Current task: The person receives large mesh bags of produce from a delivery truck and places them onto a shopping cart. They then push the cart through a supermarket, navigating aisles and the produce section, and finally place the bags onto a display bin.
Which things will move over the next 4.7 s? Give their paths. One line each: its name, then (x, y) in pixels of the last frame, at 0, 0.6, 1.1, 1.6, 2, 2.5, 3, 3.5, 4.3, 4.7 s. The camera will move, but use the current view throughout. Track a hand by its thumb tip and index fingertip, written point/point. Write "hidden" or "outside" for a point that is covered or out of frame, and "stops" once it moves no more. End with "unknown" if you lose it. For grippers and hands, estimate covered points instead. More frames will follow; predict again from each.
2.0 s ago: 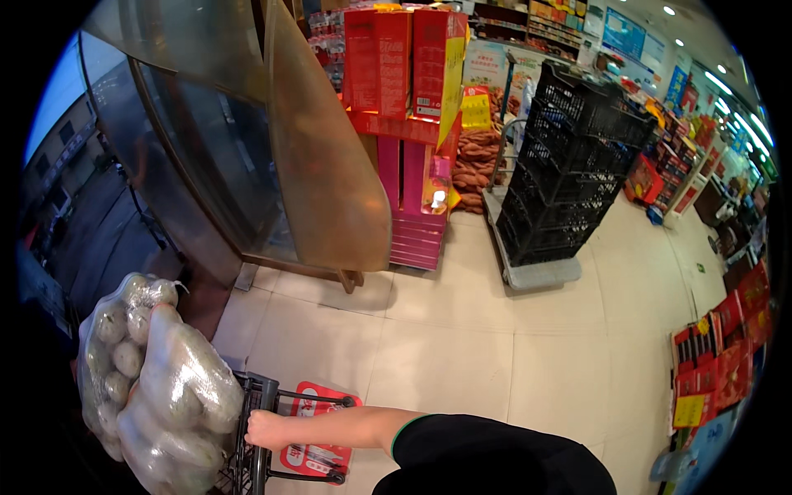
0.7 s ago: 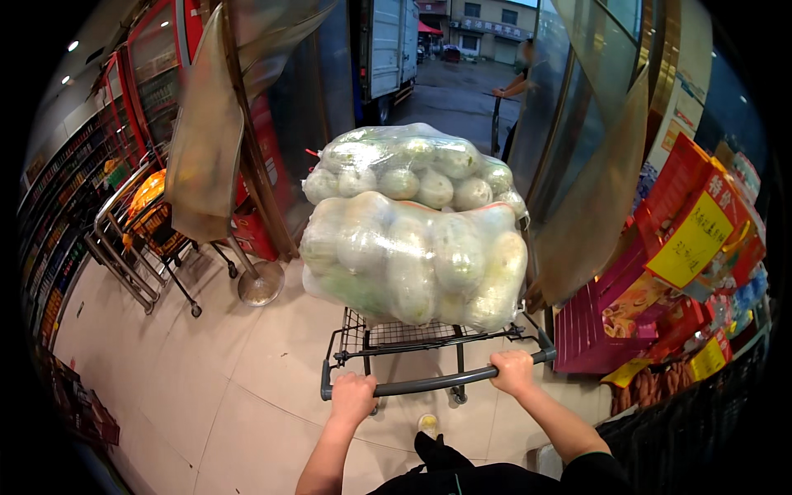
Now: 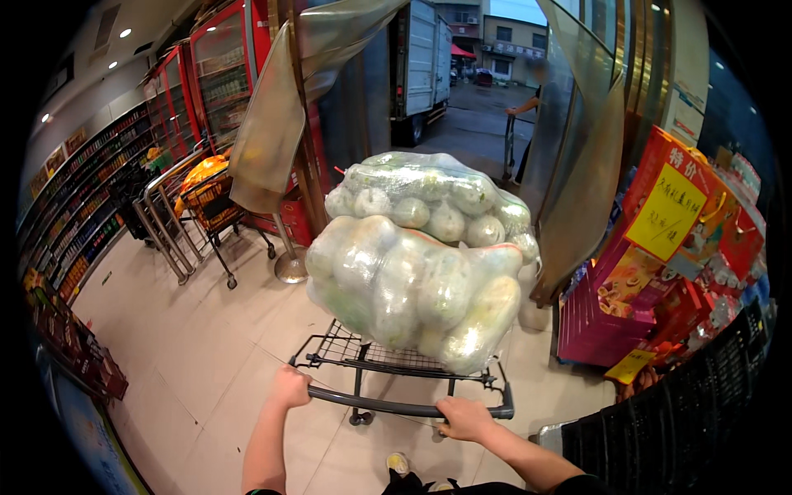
black wire shopping cart: (402, 361) (353, 403) (332, 444) outside outside (446, 487) (448, 427) (434, 384) (367, 331) (347, 317)
left hand: (303, 390)/(303, 389) (248, 397)/(250, 398) (231, 438)/(231, 438) outside outside outside outside (484, 449)/(480, 449) (430, 391)/(427, 392) (403, 376)/(403, 375)
right hand: (441, 425)/(446, 415) (428, 484)/(434, 481) outside outside outside (561, 412)/(552, 412) (525, 352)/(518, 355) (480, 314)/(476, 318) (407, 274)/(407, 275) (382, 266)/(379, 264)

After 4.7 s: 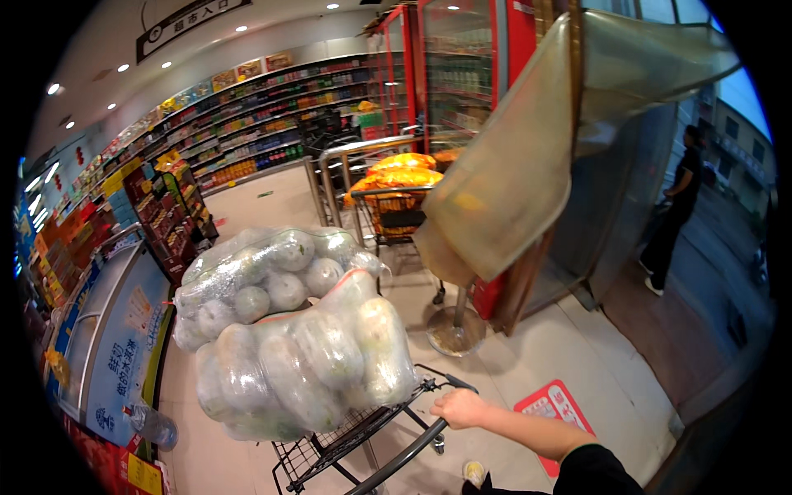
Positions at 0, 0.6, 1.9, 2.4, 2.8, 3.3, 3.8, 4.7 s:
black wire shopping cart: (344, 436) (320, 383) (273, 257) (264, 227) (256, 212) (259, 193) (270, 178) (273, 159)
left hand: outside (284, 465)/(280, 463) (235, 307)/(232, 305) (229, 260)/(228, 260) (230, 239)/(229, 237) (238, 214)/(237, 212) (260, 191)/(256, 192) (270, 166)/(266, 168)
right hand: (447, 416)/(445, 413) (395, 369)/(396, 368) (315, 252)/(315, 250) (300, 221)/(300, 220) (292, 205)/(292, 204) (291, 186)/(290, 186) (302, 167)/(302, 168) (300, 153)/(301, 155)

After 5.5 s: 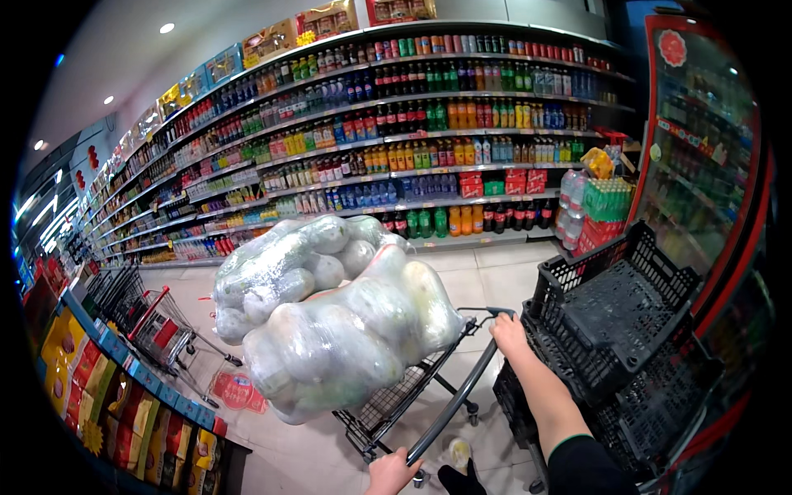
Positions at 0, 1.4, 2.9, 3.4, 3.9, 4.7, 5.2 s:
black wire shopping cart: (390, 396) (368, 266) (408, 215) (408, 208) (389, 205) (315, 217) (270, 222)
left hand: (420, 462)/(403, 459) (359, 323)/(353, 325) (446, 235)/(447, 237) (448, 214)/(448, 215) (430, 212)/(430, 213) (341, 224)/(340, 225) (284, 235)/(283, 236)
right hand: (496, 333)/(496, 333) (422, 240)/(422, 244) (421, 191)/(418, 192) (414, 184)/(414, 184) (391, 181)/(390, 181) (329, 191)/(330, 191) (287, 200)/(289, 200)

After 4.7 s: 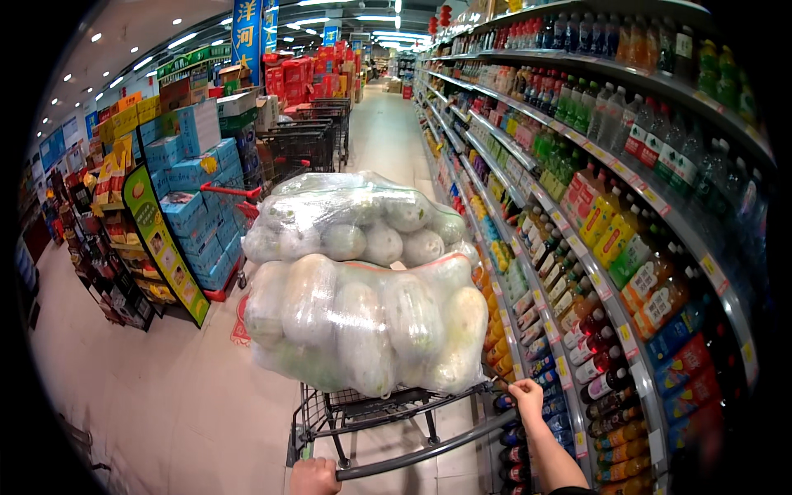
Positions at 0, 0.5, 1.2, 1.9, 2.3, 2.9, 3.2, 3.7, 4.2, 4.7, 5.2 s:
black wire shopping cart: (384, 402) (381, 295) (386, 217) (391, 174) (394, 157) (397, 139) (396, 133) (402, 125) (401, 118) (400, 113) (400, 106)
left hand: (332, 475)/(328, 472) (330, 346)/(326, 345) (345, 250)/(343, 249) (367, 191)/(365, 190) (373, 173)/(371, 173) (380, 150)/(379, 151) (384, 143)/(383, 144) (394, 134)/(391, 134) (393, 123)/(392, 123) (392, 119)/(390, 119) (394, 111)/(391, 112)
right hand: (511, 387)/(513, 388) (480, 291)/(484, 294) (462, 217)/(463, 219) (453, 174)/(454, 176) (440, 156)/(442, 157) (427, 139)/(429, 142) (426, 133)/(428, 135) (428, 124)/(430, 126) (426, 117)/(428, 120) (421, 112)/(423, 113) (417, 105)/(418, 106)

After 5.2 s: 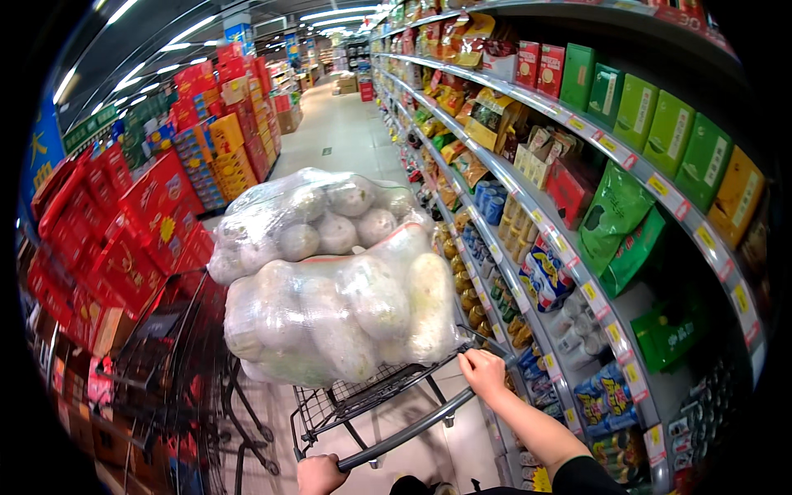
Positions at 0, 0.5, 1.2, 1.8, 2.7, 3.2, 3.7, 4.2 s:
black wire shopping cart: (365, 394) (348, 262) (342, 175) (343, 139) (349, 113) (350, 104) (352, 96) (352, 92)
left hand: (348, 467)/(336, 467) (329, 321)/(321, 325) (319, 207)/(313, 210) (328, 157)/(325, 158) (338, 126)/(335, 126) (345, 114)/(343, 114) (350, 105)/(347, 106) (350, 98)/(348, 98)
right hand: (462, 356)/(470, 364) (418, 236)/(425, 241) (381, 162)/(385, 165) (375, 131)/(379, 135) (371, 106)/(374, 109) (373, 98)/(375, 100) (371, 91)/(373, 93) (368, 88)/(370, 89)

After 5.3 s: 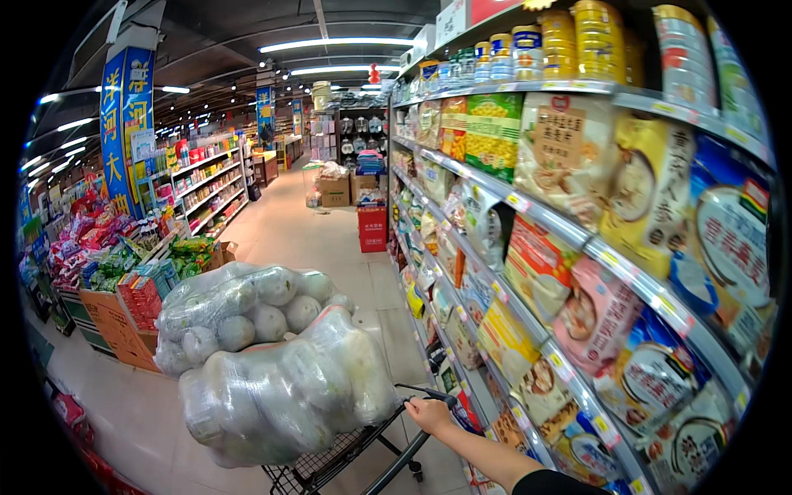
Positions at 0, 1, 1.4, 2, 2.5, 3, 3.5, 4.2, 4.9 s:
black wire shopping cart: (328, 452) (292, 280) (288, 247) (288, 215) (288, 199) (288, 187) (282, 180) (275, 174) (267, 170)
left hand: outside (288, 315)/(283, 314) (278, 275)/(274, 274) (280, 235)/(277, 236) (286, 212)/(281, 214) (284, 198)/(280, 198) (280, 188)/(278, 189) (270, 179)/(268, 179) (258, 176)/(256, 177)
right hand: (406, 403)/(415, 409) (342, 258)/(347, 263) (325, 236)/(329, 239) (315, 206)/(318, 209) (310, 191)/(313, 194) (306, 181)/(308, 183) (301, 175)/(303, 176) (290, 173)/(291, 175) (280, 172)/(280, 172)

